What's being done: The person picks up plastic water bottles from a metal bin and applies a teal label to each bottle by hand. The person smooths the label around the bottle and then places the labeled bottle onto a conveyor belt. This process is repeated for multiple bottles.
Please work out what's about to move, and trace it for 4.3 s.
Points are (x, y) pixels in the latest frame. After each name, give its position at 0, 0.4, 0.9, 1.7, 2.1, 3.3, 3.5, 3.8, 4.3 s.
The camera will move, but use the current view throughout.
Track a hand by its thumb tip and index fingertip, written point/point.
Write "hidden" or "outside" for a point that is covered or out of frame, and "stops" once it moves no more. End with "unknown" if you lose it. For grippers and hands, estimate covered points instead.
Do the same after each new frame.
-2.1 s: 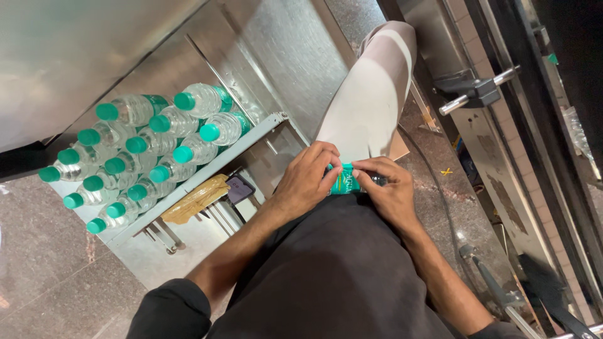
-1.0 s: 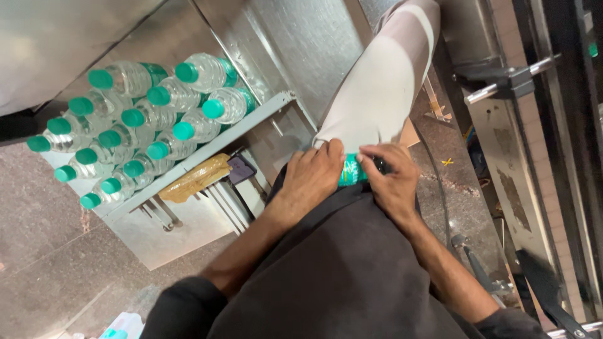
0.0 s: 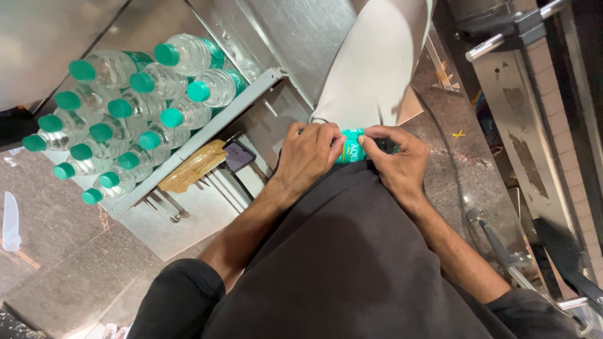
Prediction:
small water bottle with teal label: (354, 146) (349, 145) (351, 150) (401, 170) hidden hidden hidden hidden hidden
left hand: (344, 141)/(336, 134) (339, 137)/(333, 124) (343, 146)/(324, 110) (344, 128)/(339, 107) (527, 126)/(538, 102) (389, 116)/(402, 79) (350, 108)/(351, 81) (389, 105)/(393, 86) (459, 92)/(461, 82)
right hand: (365, 138)/(370, 129) (364, 132)/(370, 121) (356, 146)/(371, 121) (427, 138)/(420, 144) outside outside outside outside outside

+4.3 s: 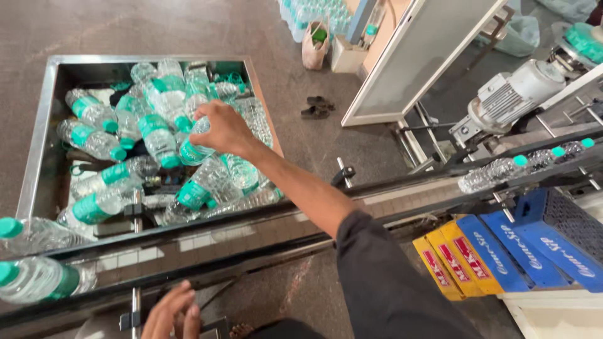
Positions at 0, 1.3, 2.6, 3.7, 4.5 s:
small water bottle with teal label: (198, 143) outside outside outside outside
left hand: (191, 306)/(188, 299) outside outside outside outside
right hand: (194, 141)/(200, 119) outside outside outside outside

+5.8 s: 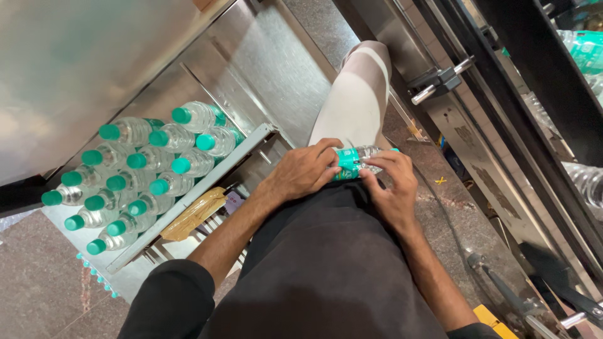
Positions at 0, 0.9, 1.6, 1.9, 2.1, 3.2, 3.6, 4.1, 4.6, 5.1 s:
small water bottle with teal label: (354, 163) (351, 158) (348, 160) (345, 162) (346, 163) (543, 166) outside outside outside outside
tall unlabeled water bottle: (584, 181) (584, 181) (584, 181) (584, 181) (584, 181) (584, 181) (584, 181) (584, 181) outside (553, 92)
pair of tall unlabeled water bottles: hidden hidden (600, 176) (600, 176) (600, 176) (600, 176) (600, 176) (600, 176) (600, 176) outside
left hand: (338, 170)/(331, 163) (335, 167)/(330, 155) (333, 164)/(325, 156) (333, 155)/(323, 148) (333, 154)/(322, 148) (469, 113)/(464, 109) outside outside outside outside/(591, 53)
right hand: (362, 171)/(369, 160) (352, 171)/(355, 162) (350, 162)/(357, 157) (348, 159)/(360, 145) (348, 155)/(359, 144) (598, 141)/(601, 134) outside outside outside (574, 124)/outside

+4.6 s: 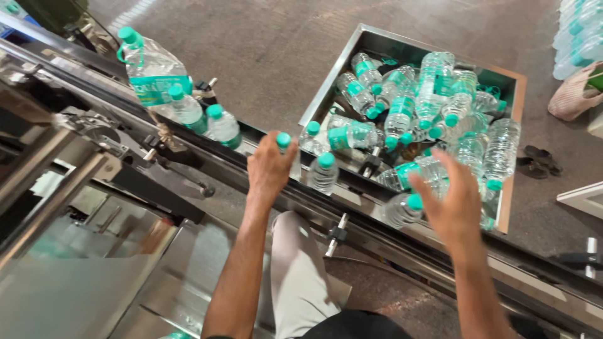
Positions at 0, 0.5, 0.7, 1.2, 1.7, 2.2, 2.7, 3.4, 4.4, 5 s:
small water bottle with teal label: (415, 175) (415, 175) (415, 175) (415, 175) (415, 175) (415, 175) (415, 175) (441, 175) (392, 213) (380, 224)
tall unlabeled water bottle: (289, 160) (409, 206) (416, 197) (393, 163) (395, 167) (395, 153) stops
pair of tall unlabeled water bottles: (363, 193) (417, 219) (429, 231) (449, 131) (451, 134) (429, 134) (439, 128) stops
left hand: (296, 141)/(282, 138) (410, 197)/(390, 183) (416, 175)/(390, 168) (404, 144)/(384, 136) (411, 155)/(390, 143) (399, 118)/(383, 102) (330, 186)/(329, 177) (412, 220)/(401, 202) (375, 185)/(403, 182) (371, 189)/(393, 192)
right hand: (397, 175)/(419, 149) (410, 222)/(423, 196) (438, 217)/(448, 201) (448, 112)/(461, 95) (466, 93)/(475, 94) (454, 90)/(465, 95) (425, 166)/(429, 147) (441, 202)/(475, 170) (406, 227)/(414, 195) (396, 217)/(407, 217)

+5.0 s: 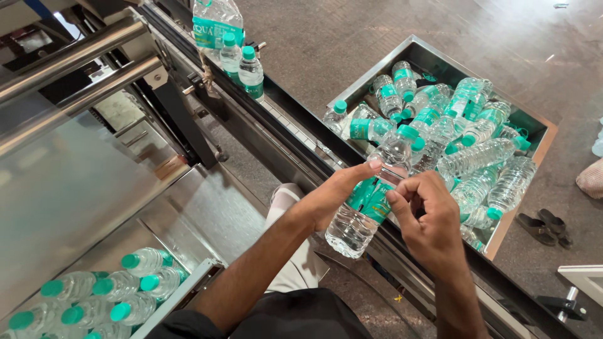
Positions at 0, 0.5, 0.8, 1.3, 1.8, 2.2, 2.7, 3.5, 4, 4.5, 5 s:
small water bottle with teal label: (373, 193) (362, 190) (357, 177) (351, 175) (349, 176) (353, 167) (354, 161) (359, 160) (353, 183) (351, 183) (354, 191)
left hand: (374, 163)/(393, 177) (362, 229)/(364, 175) (352, 219)/(346, 151) (354, 212)/(337, 148) (340, 207)/(340, 158) (341, 200)/(339, 146) (337, 193)/(341, 138) (331, 189)/(349, 138) (329, 208)/(353, 167) (324, 207)/(351, 170) (325, 210)/(353, 174)
right hand: (389, 193)/(399, 197) (390, 182)/(393, 184) (374, 179)/(383, 178) (360, 174)/(369, 177) (355, 188)/(363, 186) (359, 183)/(368, 177) (347, 190)/(356, 190) (350, 190)/(359, 185) (359, 205)/(360, 202) (360, 200)/(358, 192) (360, 202)/(361, 193)

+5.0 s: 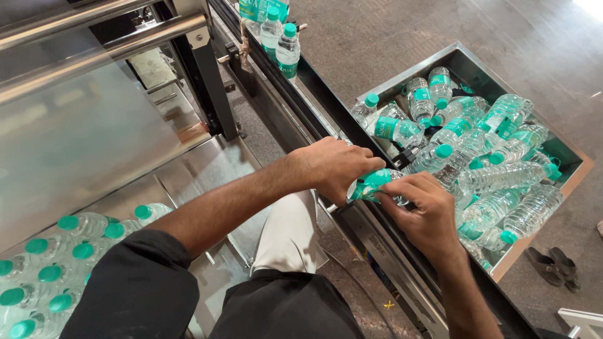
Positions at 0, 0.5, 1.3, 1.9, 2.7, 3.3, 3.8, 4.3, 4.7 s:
small water bottle with teal label: (377, 185) (368, 210) (368, 212) (369, 210) (367, 216) (368, 230) (368, 205) (368, 197) (369, 193)
left hand: (342, 199)/(377, 169) (328, 214)/(376, 194) (331, 217)/(378, 194) (337, 214)/(381, 191) (374, 231)/(371, 196) (379, 219)/(380, 217) (365, 191)/(374, 193) (371, 198)/(362, 186) (381, 202)/(357, 179)
right hand: (380, 197)/(383, 188) (401, 191)/(409, 186) (376, 225)/(381, 220) (374, 216)/(389, 208) (381, 201)/(398, 200) (388, 184)/(396, 185) (379, 226)/(388, 214) (376, 231)/(386, 223) (378, 223)/(386, 220)

